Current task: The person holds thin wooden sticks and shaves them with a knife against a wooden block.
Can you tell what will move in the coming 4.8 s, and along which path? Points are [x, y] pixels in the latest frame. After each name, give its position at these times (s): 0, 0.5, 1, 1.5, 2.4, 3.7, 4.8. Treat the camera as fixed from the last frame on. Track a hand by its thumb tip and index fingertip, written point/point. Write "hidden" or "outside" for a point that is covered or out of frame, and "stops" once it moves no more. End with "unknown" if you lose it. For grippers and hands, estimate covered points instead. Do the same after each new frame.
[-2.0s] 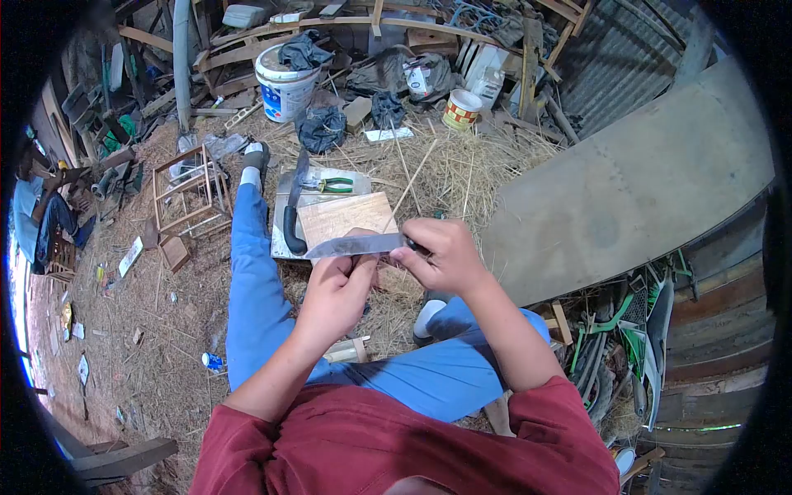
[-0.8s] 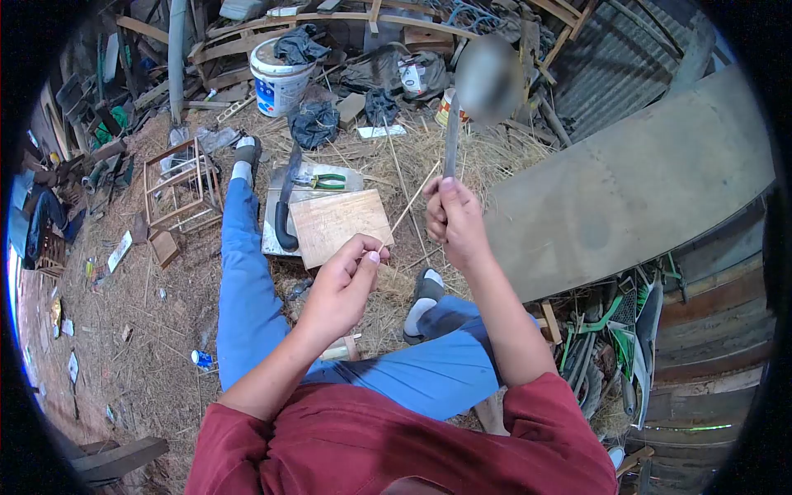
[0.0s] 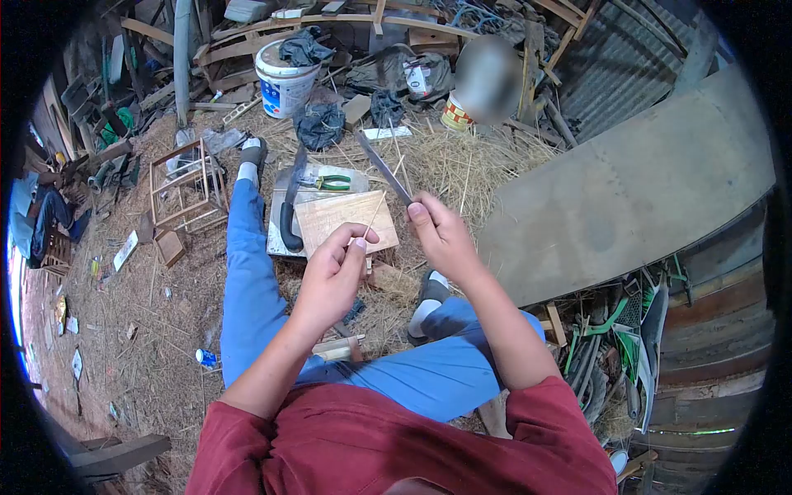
knife with steel blade and black handle: [390, 176] [388, 184] [369, 204] [364, 229] [366, 238] [378, 211] [413, 163]
thin wooden stick: [382, 198] [375, 199] [376, 198] [367, 203] [388, 204] [378, 195] [386, 204]
left hand: [365, 240]/[376, 239] [354, 241]/[362, 242] [360, 245]/[365, 245] [353, 244]/[360, 250] [374, 249]/[373, 250] [361, 242]/[369, 246] [365, 246]/[373, 260]
right hand: [411, 209]/[413, 217] [409, 207]/[407, 220] [401, 218]/[411, 226] [391, 243]/[395, 232] [394, 249]/[419, 240] [401, 225]/[418, 225] [422, 189]/[438, 199]

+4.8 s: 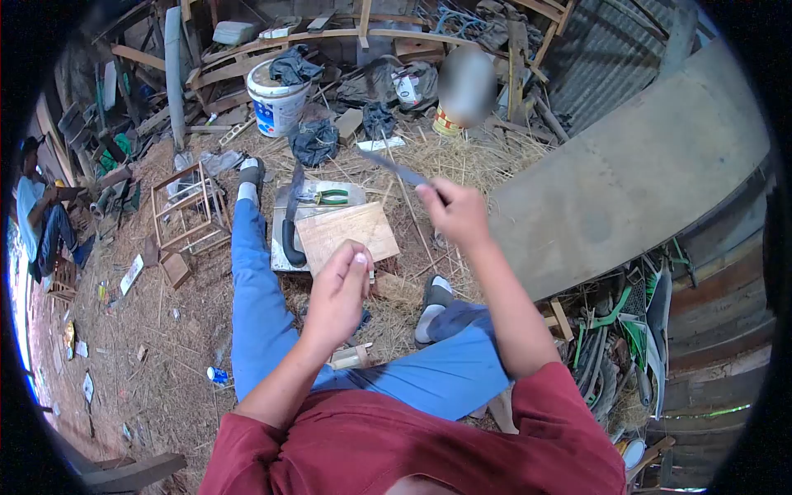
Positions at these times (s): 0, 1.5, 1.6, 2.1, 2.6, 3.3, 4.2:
knife with steel blade and black handle: [403, 173] [419, 159] [393, 189] [392, 183] [358, 242] [354, 247] [363, 228]
thin wooden stick: [380, 214] [366, 207] [362, 208] [358, 209] [365, 218] [369, 211] [361, 201]
left hand: [363, 255]/[371, 267] [356, 250]/[364, 255] [353, 248]/[362, 254] [350, 247]/[364, 258] [354, 252]/[361, 262] [354, 252]/[362, 257] [349, 244]/[358, 254]
right hand: [414, 197]/[430, 205] [433, 180]/[445, 195] [407, 207]/[423, 214] [407, 205]/[420, 217] [383, 246]/[408, 241] [376, 254]/[402, 249] [381, 237]/[403, 236]

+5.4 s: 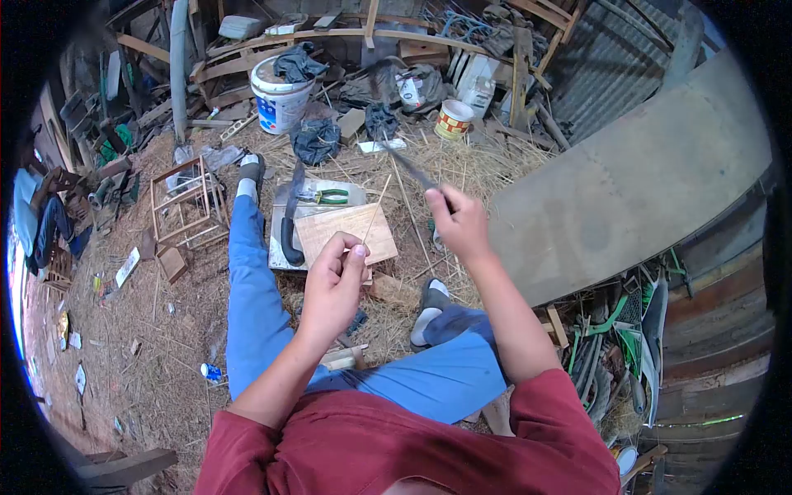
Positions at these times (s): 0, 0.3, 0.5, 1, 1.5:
knife with steel blade and black handle: [417, 174] [355, 244] [409, 184] [362, 237] [432, 163]
thin wooden stick: [376, 209] [371, 211] [371, 212] [373, 213] [388, 226]
left hand: [363, 249]/[366, 257] [357, 248]/[361, 248] [366, 252]/[370, 261] [360, 252]/[370, 263] [370, 266]/[380, 283]
right hand: [428, 192]/[437, 204] [375, 254]/[404, 251] [401, 211]/[422, 216] [385, 245]/[407, 245] [437, 179]/[447, 196]

